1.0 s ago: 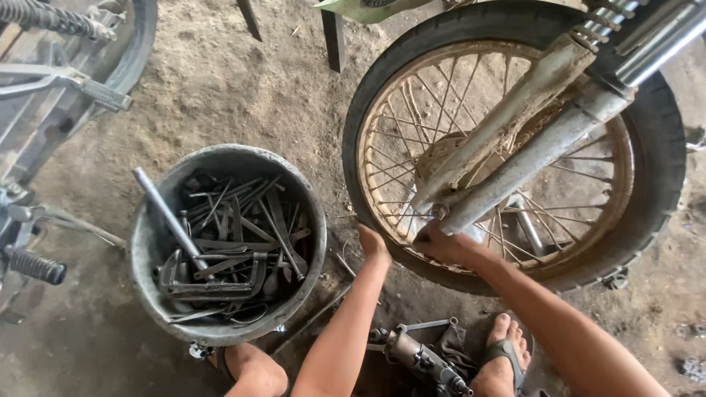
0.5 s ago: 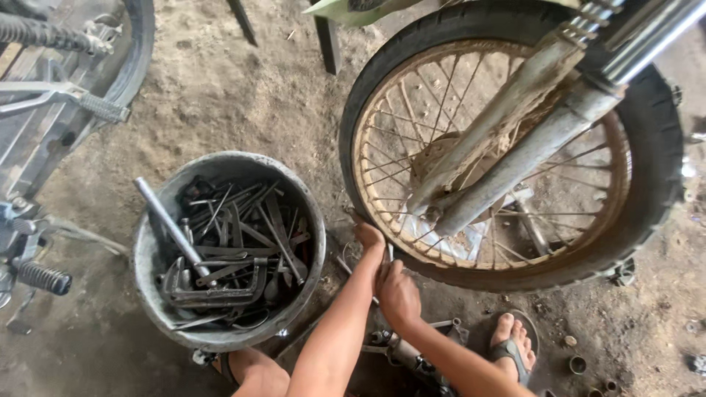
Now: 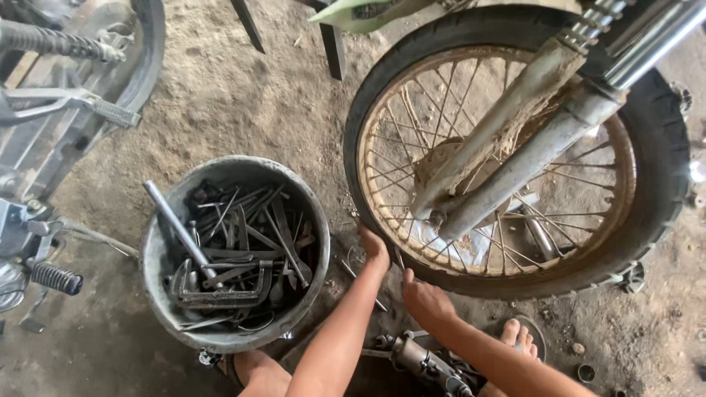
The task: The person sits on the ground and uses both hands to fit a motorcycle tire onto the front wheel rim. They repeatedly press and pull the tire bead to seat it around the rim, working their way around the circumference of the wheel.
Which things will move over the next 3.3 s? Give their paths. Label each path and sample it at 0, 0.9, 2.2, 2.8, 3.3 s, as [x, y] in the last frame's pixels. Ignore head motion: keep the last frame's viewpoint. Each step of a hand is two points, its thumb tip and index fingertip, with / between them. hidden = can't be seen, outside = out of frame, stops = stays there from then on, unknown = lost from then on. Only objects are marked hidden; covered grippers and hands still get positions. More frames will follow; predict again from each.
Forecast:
spoked motorcycle wheel with black tire: [502, 157] [508, 163] [523, 166] [519, 159] [495, 164]
silver metal axle rod: [400, 262] [619, 176] [654, 122] [635, 160] [494, 331]
left hand: [356, 221]/[370, 214] [371, 55]/[363, 89] outside [359, 110]/[351, 111] [359, 223]/[364, 225]
right hand: [421, 298]/[411, 269] [647, 165]/[663, 127] [618, 139]/[650, 134] [675, 133]/outside [500, 273]/[492, 268]

